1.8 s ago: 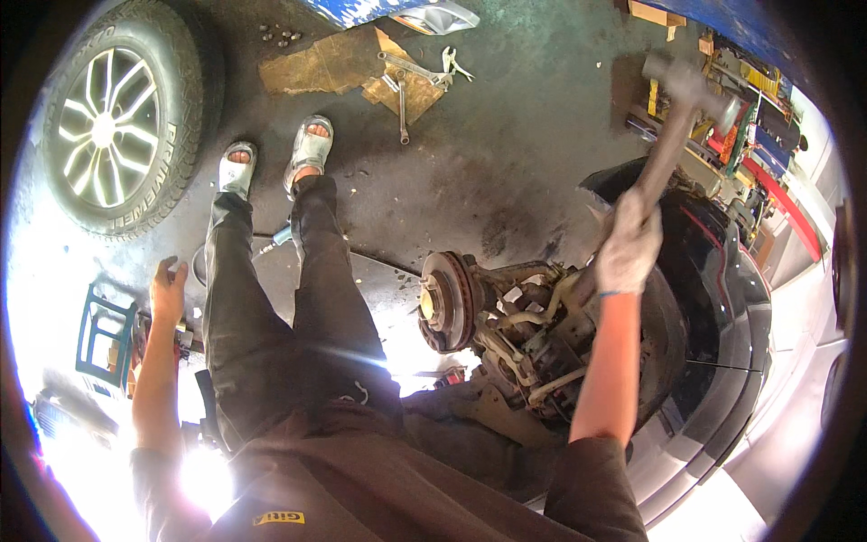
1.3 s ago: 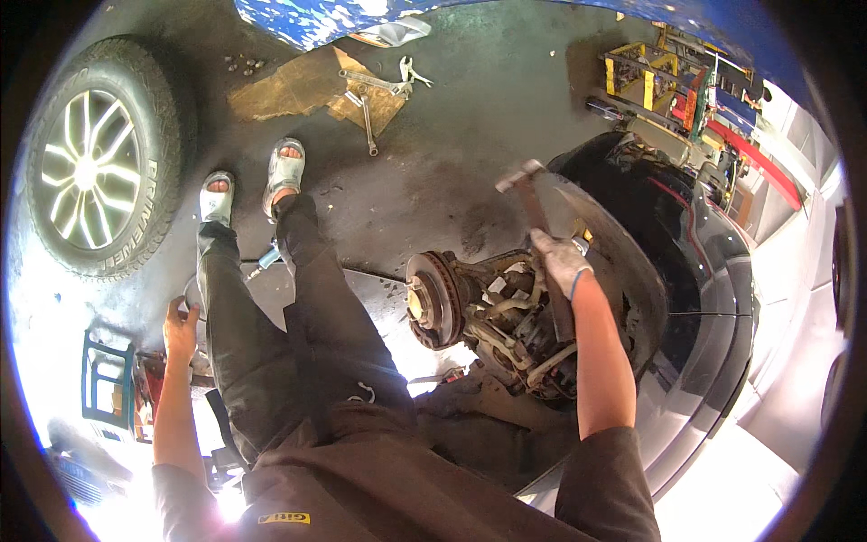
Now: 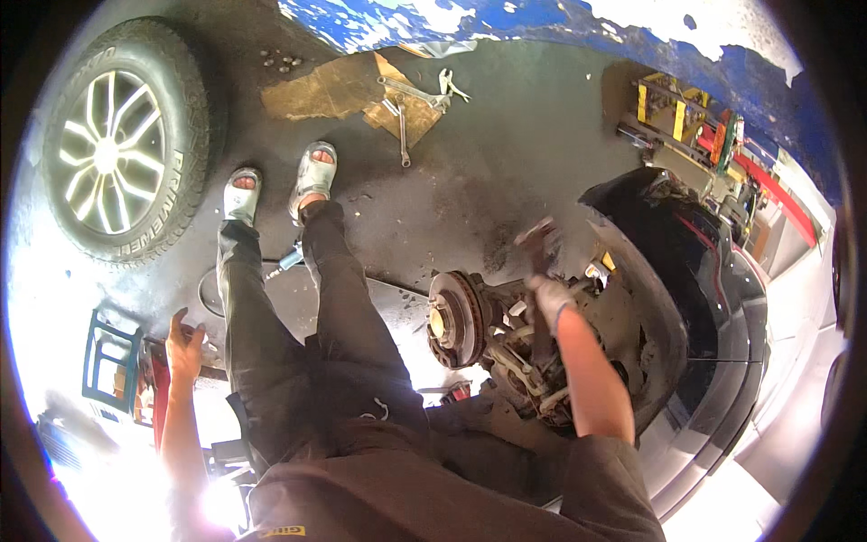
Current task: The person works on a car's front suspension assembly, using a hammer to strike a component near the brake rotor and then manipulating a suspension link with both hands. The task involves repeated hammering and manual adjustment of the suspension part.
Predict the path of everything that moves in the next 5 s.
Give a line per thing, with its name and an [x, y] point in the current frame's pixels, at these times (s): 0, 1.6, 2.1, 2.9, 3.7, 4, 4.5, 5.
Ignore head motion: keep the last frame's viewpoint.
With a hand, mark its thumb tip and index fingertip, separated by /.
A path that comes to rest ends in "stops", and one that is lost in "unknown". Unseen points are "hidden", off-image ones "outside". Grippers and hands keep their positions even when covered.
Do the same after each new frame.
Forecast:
sledgehammer: [540, 271] [545, 251] [581, 223] [614, 210] [601, 247] [579, 266] [674, 177] [524, 228]
left hand: [199, 327]/[185, 311] [206, 333]/[191, 307] [211, 324]/[198, 298] [206, 327]/[194, 301] [207, 326]/[196, 295] [202, 339]/[189, 311] [202, 313]/[191, 282] [205, 344]/[194, 315]
right hand: [518, 283]/[528, 291] [531, 278]/[525, 282] [552, 263]/[558, 262] [574, 257]/[581, 252] [580, 278]/[578, 276] [562, 301]/[561, 304] [648, 219]/[645, 210] [513, 260]/[513, 270]

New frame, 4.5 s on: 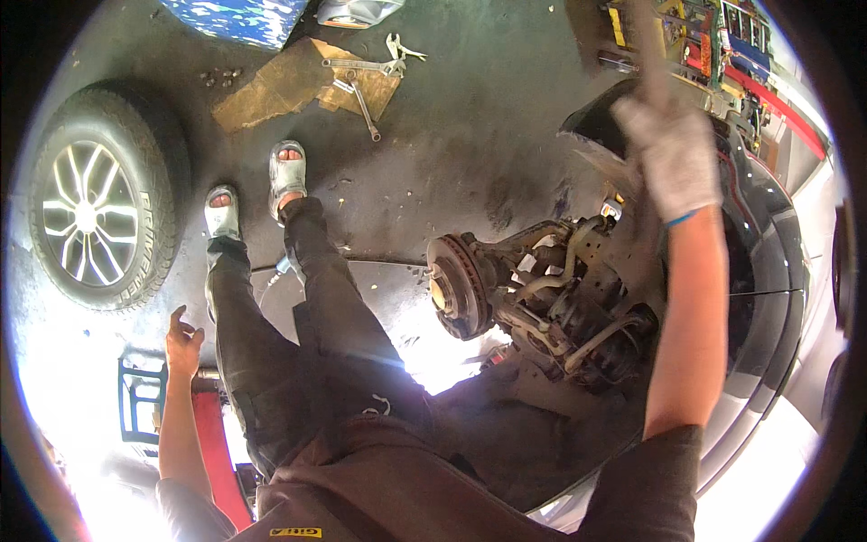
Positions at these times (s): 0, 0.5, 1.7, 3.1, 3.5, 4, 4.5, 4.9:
sledgehammer: [650, 68] [498, 171] [711, 28] [571, 144] [513, 247] [715, 69] [552, 176] [735, 46]
left hand: [200, 334]/[184, 308] [210, 364]/[194, 338] [207, 343]/[193, 312] [206, 354]/[189, 328] [209, 363]/[194, 339] [211, 354]/[196, 328] [216, 378]/[201, 355] [220, 362]/[206, 338]
right hand: [633, 125]/[627, 116] [493, 210]/[497, 221] [667, 82]/[667, 88] [597, 211]/[587, 202] [536, 302]/[524, 293] [676, 117]/[676, 126] [539, 233]/[547, 223] [695, 86]/[695, 95]

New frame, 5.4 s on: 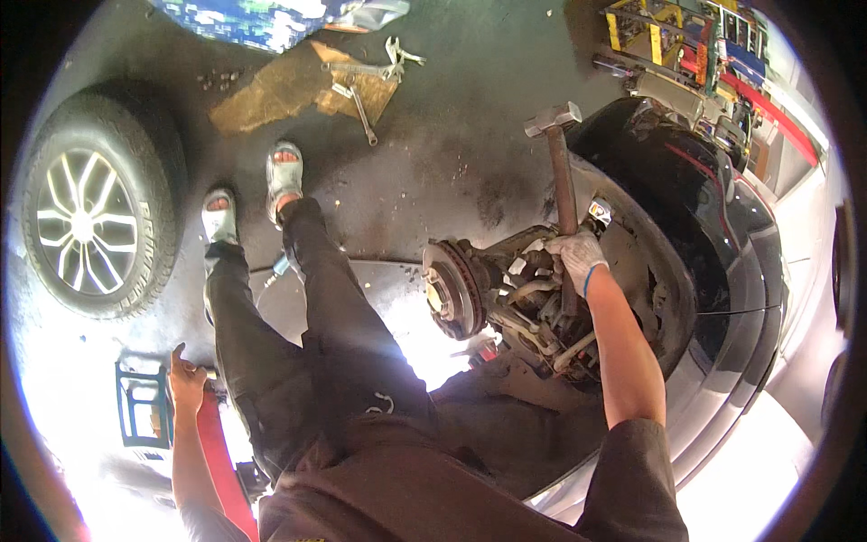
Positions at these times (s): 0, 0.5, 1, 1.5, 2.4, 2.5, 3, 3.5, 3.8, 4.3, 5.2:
sledgehammer: [564, 190] [506, 311] [468, 297] [529, 337] [465, 351] [455, 348] [425, 338] [420, 331] stops
left hand: [200, 372]/[185, 343] [175, 316]/[166, 270] [257, 262]/[265, 208] [266, 256]/[277, 212] [455, 259]/[466, 260] [458, 257]/[469, 254] [462, 256]/[471, 265] [456, 259]/[469, 261] [460, 260]/[484, 269] [462, 255]/[480, 266] [469, 249]/[488, 260]
right hand: [555, 254]/[546, 247] [469, 337]/[463, 340] [458, 285]/[458, 285] [492, 328]/[486, 335] [411, 333]/[413, 339] [403, 326]/[405, 333] [379, 305]/[380, 310] [371, 295]/[372, 302] stops

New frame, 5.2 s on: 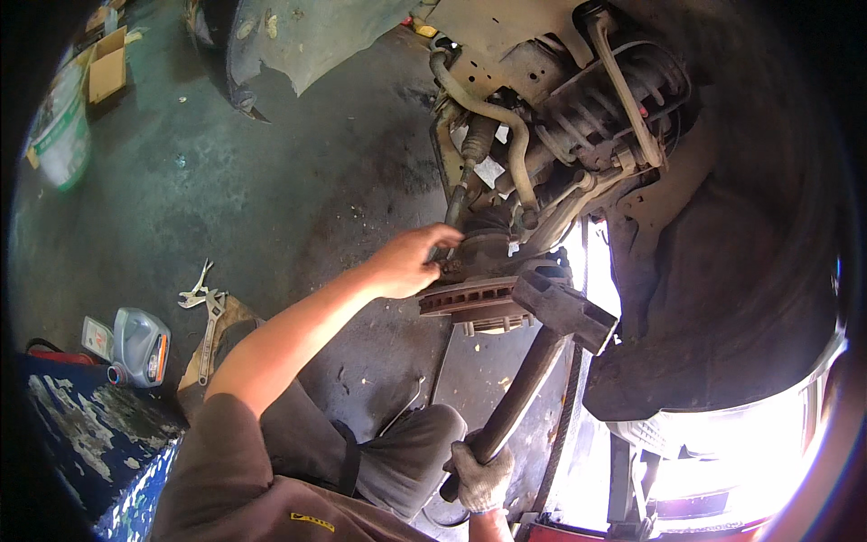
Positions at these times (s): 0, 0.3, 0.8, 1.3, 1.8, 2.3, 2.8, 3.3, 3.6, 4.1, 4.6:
sledgehammer: [526, 383] [524, 384] [524, 390] [517, 388] [509, 380] [513, 377] [513, 365] [479, 342] [462, 341] [457, 331] [441, 328]
left hand: [432, 269]/[457, 239] [453, 273]/[466, 259] [446, 276]/[466, 260] [451, 278]/[471, 264] [448, 280]/[467, 267] [420, 241]/[431, 242] [462, 263]/[464, 260] [479, 384]/[462, 370] [481, 398]/[451, 386] [478, 368]/[457, 374] [462, 356]/[449, 376]
right hand: [456, 446]/[467, 446] [451, 449]/[464, 449] [452, 454]/[466, 452] [450, 450]/[462, 450] [443, 445]/[454, 444] [445, 443]/[456, 442] [450, 436]/[460, 431] [443, 416]/[447, 403] [421, 420]/[425, 413] [427, 386]/[420, 383] [405, 376]/[401, 376]

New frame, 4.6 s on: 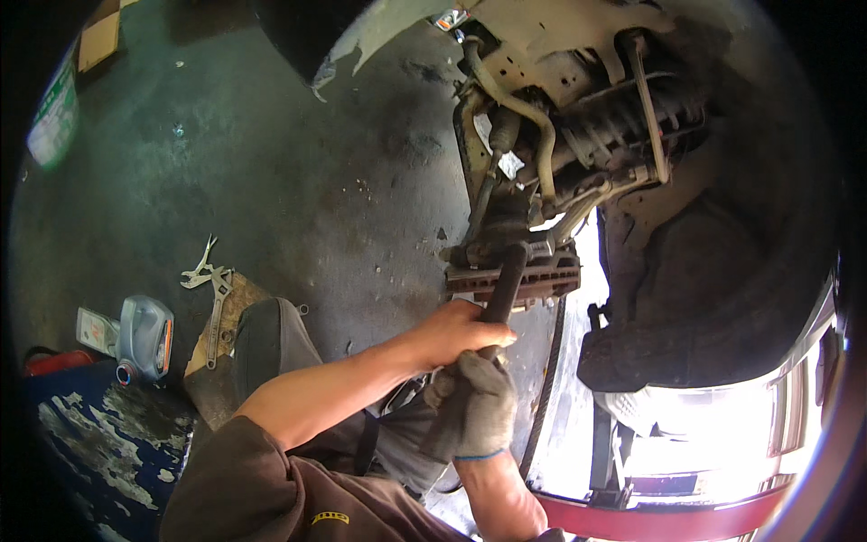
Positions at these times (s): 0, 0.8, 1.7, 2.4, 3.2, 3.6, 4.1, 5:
sledgehammer: [497, 312] [562, 319] [595, 322] [382, 360] [327, 363] [340, 363] [356, 362] [361, 368]
steering tie rod with ball joint end: [484, 194] [484, 194] [484, 194] [484, 194] [475, 193] [475, 193] [477, 193] [453, 187]
left hand: [517, 337]/[497, 352] [573, 363]/[544, 363] [576, 396]/[544, 371] [348, 269]/[346, 267] [432, 249]/[439, 230] [433, 251]/[445, 230] [439, 248]/[452, 215] [395, 213]/[389, 216]
right hand: [469, 355]/[464, 355] [534, 380]/[524, 375] [517, 412]/[518, 398] [375, 401]/[372, 402] [313, 392]/[317, 398] [322, 368]/[318, 359] [349, 340]/[346, 328] [352, 336]/[351, 321]

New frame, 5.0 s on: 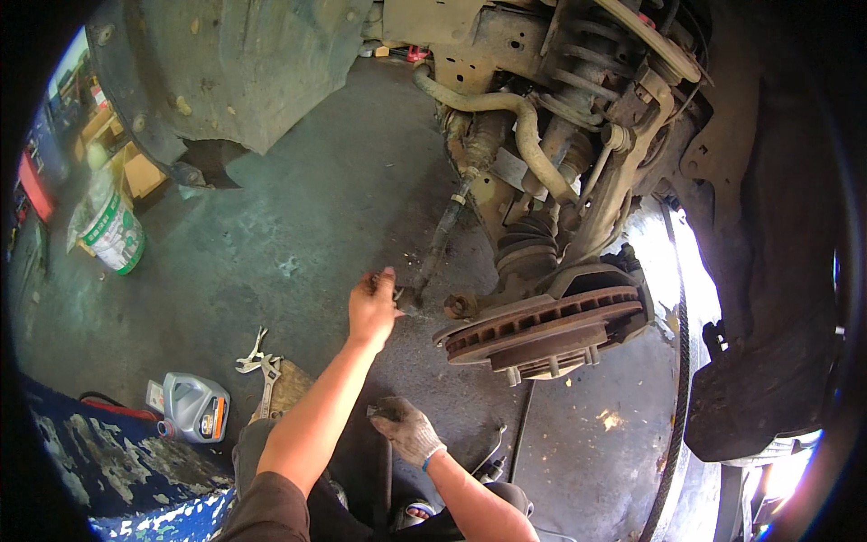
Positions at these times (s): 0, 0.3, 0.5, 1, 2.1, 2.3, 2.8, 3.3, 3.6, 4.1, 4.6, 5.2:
sledgehammer: [387, 454] [387, 455] [386, 454] [385, 460] [381, 463] [376, 455] [313, 398] stops
steering tie rod with ball joint end: [444, 230] [442, 228] [442, 229] [439, 231] [435, 230] [433, 222] [409, 207] [479, 232] [485, 237] [491, 239] [488, 239] [455, 230]
left hand: [394, 279]/[395, 284] [406, 307]/[397, 287] [424, 312]/[410, 290] [377, 286]/[399, 294] [416, 271]/[413, 280] [417, 264]/[412, 279] [411, 243]/[413, 266] [434, 249]/[433, 276] [440, 255]/[439, 288] [450, 261]/[444, 286] [443, 259]/[436, 284] [420, 254]/[433, 269]
right hand: [373, 419]/[381, 403] [372, 421]/[382, 404] [368, 422]/[379, 405] [365, 432]/[376, 411] [360, 440]/[366, 416] [367, 422]/[371, 404] [448, 215]/[468, 197] [519, 180]/[524, 177] [525, 183]/[531, 182] [526, 184]/[534, 186] [526, 183]/[534, 186] [490, 207]/[498, 192]

